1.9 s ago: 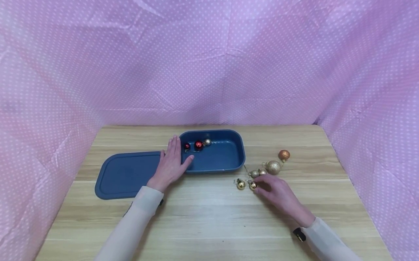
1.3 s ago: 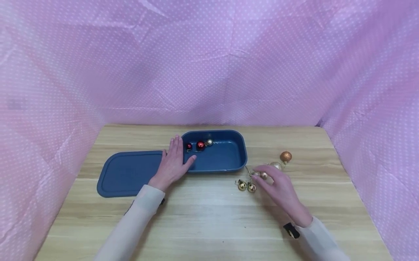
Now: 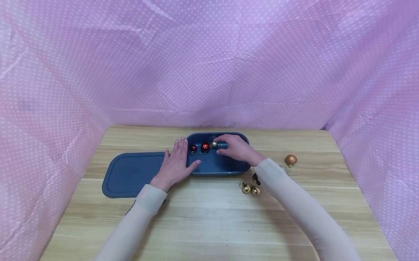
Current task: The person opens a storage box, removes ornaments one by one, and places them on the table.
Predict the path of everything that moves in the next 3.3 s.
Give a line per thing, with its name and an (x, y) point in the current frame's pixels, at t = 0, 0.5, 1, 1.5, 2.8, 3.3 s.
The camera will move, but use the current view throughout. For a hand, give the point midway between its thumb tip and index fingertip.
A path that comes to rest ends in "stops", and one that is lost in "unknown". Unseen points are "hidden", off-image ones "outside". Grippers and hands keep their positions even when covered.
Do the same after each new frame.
small matte gold ornament: (214, 144) (215, 145) (216, 146) (216, 146) (223, 141) (231, 144)
right hand: (214, 146) (209, 145) (211, 145) (213, 147) (221, 140) (230, 143)

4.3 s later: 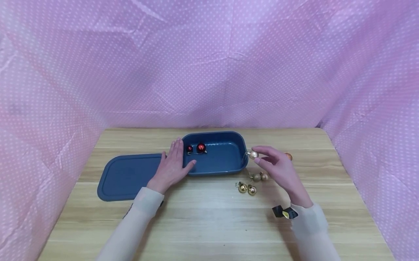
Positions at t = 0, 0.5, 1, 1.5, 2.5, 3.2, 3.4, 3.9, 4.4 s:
small matte gold ornament: (253, 155) (265, 164) (271, 172) (272, 180) (268, 188) (268, 190) stops
right hand: (253, 155) (265, 164) (271, 172) (273, 181) (268, 189) (267, 191) (267, 192) (271, 190) (273, 177)

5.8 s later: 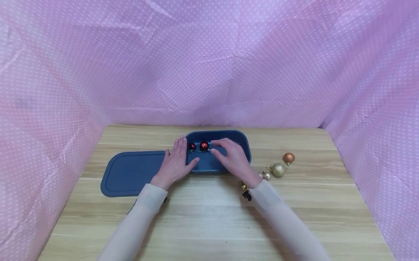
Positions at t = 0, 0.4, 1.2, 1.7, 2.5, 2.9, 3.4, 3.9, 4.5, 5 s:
larger shiny red ornament: (204, 146) (204, 146) (204, 146) (204, 146) (204, 143) (210, 140) (228, 142) (245, 149) (263, 159) (275, 165)
right hand: (209, 147) (203, 144) (201, 140) (200, 143) (201, 142) (207, 139) (226, 142) (244, 149) (263, 159) (273, 165)

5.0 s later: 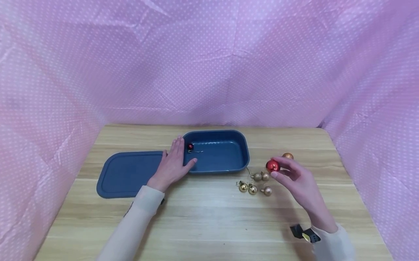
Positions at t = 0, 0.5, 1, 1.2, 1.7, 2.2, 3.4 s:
larger shiny red ornament: (273, 167) (281, 173) (282, 178) (283, 182) (280, 187) (278, 188) (283, 185)
right hand: (272, 166) (280, 172) (281, 179) (281, 182) (279, 188) (278, 190) (277, 179)

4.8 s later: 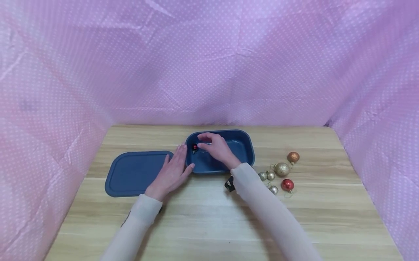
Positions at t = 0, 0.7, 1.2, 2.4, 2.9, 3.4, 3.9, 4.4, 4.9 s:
small dark red ornament: (195, 147) (197, 146) (198, 146) (224, 141) (243, 149) (267, 149) (286, 152) (298, 160) (304, 171)
right hand: (196, 141) (192, 146) (194, 145) (222, 141) (242, 148) (268, 150) (287, 153) (299, 160) (307, 171)

